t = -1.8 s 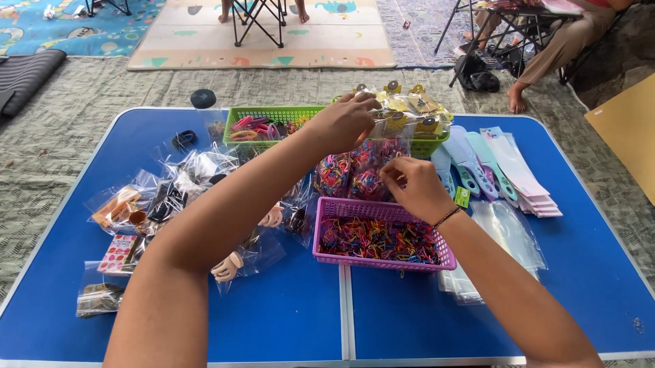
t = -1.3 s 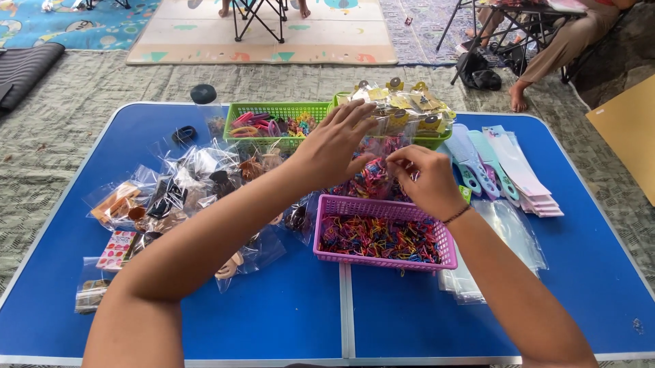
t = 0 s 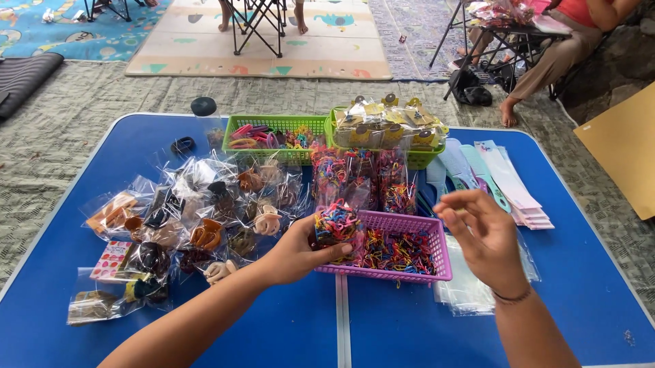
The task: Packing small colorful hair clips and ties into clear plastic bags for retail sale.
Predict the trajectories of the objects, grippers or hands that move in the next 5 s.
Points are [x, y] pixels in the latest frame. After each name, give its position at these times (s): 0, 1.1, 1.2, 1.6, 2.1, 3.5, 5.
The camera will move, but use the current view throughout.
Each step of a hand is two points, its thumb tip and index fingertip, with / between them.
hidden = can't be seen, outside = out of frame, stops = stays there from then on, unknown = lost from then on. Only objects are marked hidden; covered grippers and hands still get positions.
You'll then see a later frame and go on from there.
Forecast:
clear bag of colorful hair ties: [337, 223] [331, 250] [333, 252] [341, 263] [333, 252] [335, 254] [313, 242]
left hand: [349, 252]/[352, 230] [342, 279]/[345, 240] [345, 286]/[347, 243] [351, 301]/[356, 256] [344, 275]/[347, 242] [346, 279]/[352, 252] [327, 257]/[333, 231]
right hand: [445, 212]/[441, 199] [385, 251]/[378, 251] [395, 242]/[383, 243] [383, 215]/[375, 207] [378, 198]/[374, 199] [353, 204]/[346, 204] [360, 264]/[350, 257]

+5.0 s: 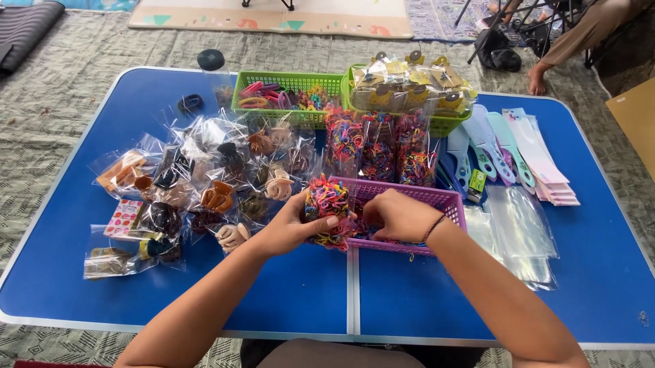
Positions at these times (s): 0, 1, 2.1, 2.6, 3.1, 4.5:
clear bag of colorful hair ties: [327, 210] [341, 229] [356, 145] [396, 156] [391, 160] [389, 158]
left hand: [342, 225]/[348, 199] [346, 256]/[357, 233] [380, 175]/[366, 143] [400, 179]/[399, 140] [381, 163]/[385, 125] [503, 279]/[519, 253]
right hand: [373, 234]/[364, 227] [370, 195]/[353, 187] [424, 202]/[411, 199] [402, 225]/[392, 224] [397, 232]/[389, 231] [620, 194]/[603, 184]

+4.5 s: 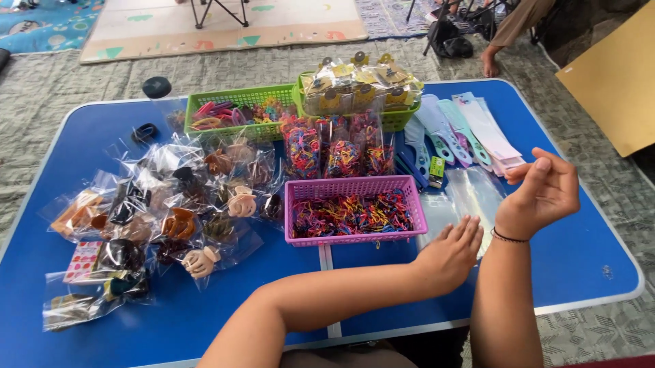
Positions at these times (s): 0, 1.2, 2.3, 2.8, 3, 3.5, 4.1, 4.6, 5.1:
clear plastic bag: hidden hidden [360, 245] [340, 256] [331, 257] [329, 244] [328, 247] [325, 247] [323, 254]
left hand: [472, 256]/[483, 228] [477, 245]/[487, 235] [343, 237]/[354, 235] [326, 251]/[331, 242] [321, 247]/[327, 237] [315, 237]/[322, 226] [316, 239]/[321, 229] [313, 240]/[320, 231] [319, 243]/[322, 231]
right hand: [547, 159]/[534, 152] [573, 163]/[557, 158] [393, 211]/[390, 188] [365, 224]/[364, 219] [373, 213]/[372, 210] [393, 253]/[386, 256] [385, 251]/[378, 251] [381, 214]/[377, 212] [348, 221]/[347, 225]

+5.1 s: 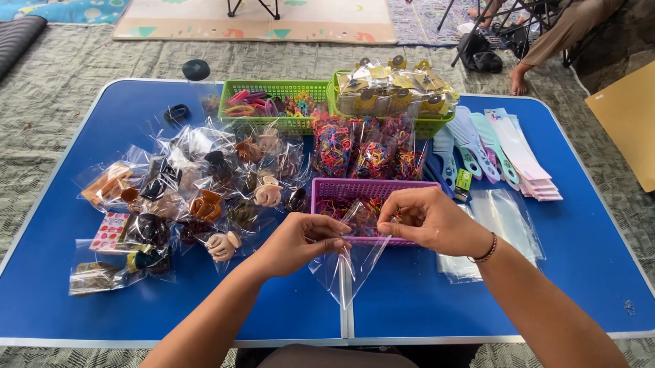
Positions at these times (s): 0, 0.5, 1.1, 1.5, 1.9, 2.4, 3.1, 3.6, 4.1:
clear plastic bag: [350, 254] [365, 264] [363, 262] [343, 257] [348, 261] [367, 251] [362, 243] [361, 243] [356, 227]
bunch of colorful hair ties: hidden hidden hidden [386, 221] [384, 207] [383, 198] [373, 208] [371, 216] hidden
left hand: [346, 243]/[349, 231] [350, 269]/[354, 246] [342, 241]/[338, 247] [333, 225]/[343, 228] [340, 224]/[352, 228] [363, 213]/[373, 217] [355, 208]/[366, 211] [356, 206]/[366, 211] [339, 193]/[349, 196]
right hand: [380, 224]/[378, 228] [398, 224]/[390, 237] [386, 221]/[375, 211] [385, 235]/[381, 217] [388, 195]/[382, 188] [389, 188]/[385, 177] [388, 200]/[375, 191] [387, 194]/[375, 185] [388, 201]/[387, 183]

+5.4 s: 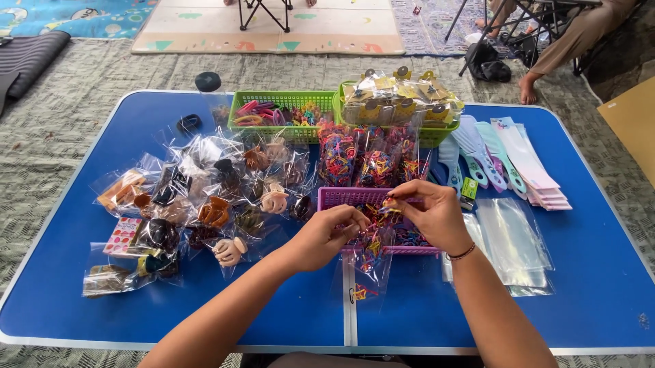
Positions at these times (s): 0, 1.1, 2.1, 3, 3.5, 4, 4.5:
clear plastic bag: [367, 261] [367, 241] [359, 217] [359, 237] [368, 252] [370, 253] [372, 244]
left hand: [355, 225]/[367, 230] [354, 217]/[365, 220] [357, 230]/[364, 207] [356, 264]/[361, 222] [362, 284]/[376, 240] [370, 284]/[375, 244] [374, 273]/[375, 236]
right hand: [388, 203]/[388, 193] [377, 221]/[369, 194] [405, 200]/[423, 181] [400, 206]/[389, 205] [407, 202]/[402, 191] [398, 205]/[382, 208] [398, 198]/[391, 200]

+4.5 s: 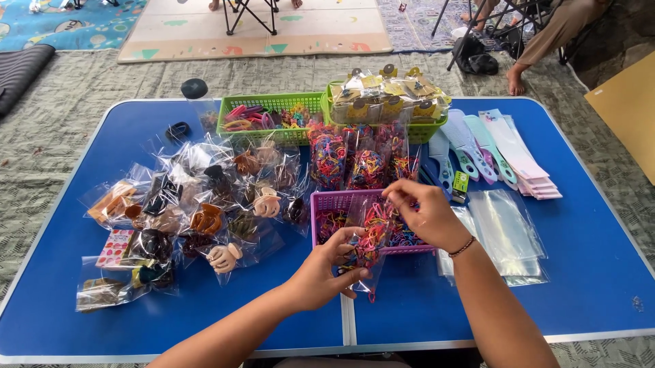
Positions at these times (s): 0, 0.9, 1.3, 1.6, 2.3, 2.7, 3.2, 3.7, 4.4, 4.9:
right hand: [390, 196]/[383, 198] [382, 239]/[381, 221] [395, 226]/[387, 224] [398, 195]/[393, 187] [393, 205]/[383, 193] [390, 203]/[382, 196] [407, 187]/[393, 183] [382, 227]/[377, 211] [391, 218]/[385, 216] [410, 188]/[407, 180]

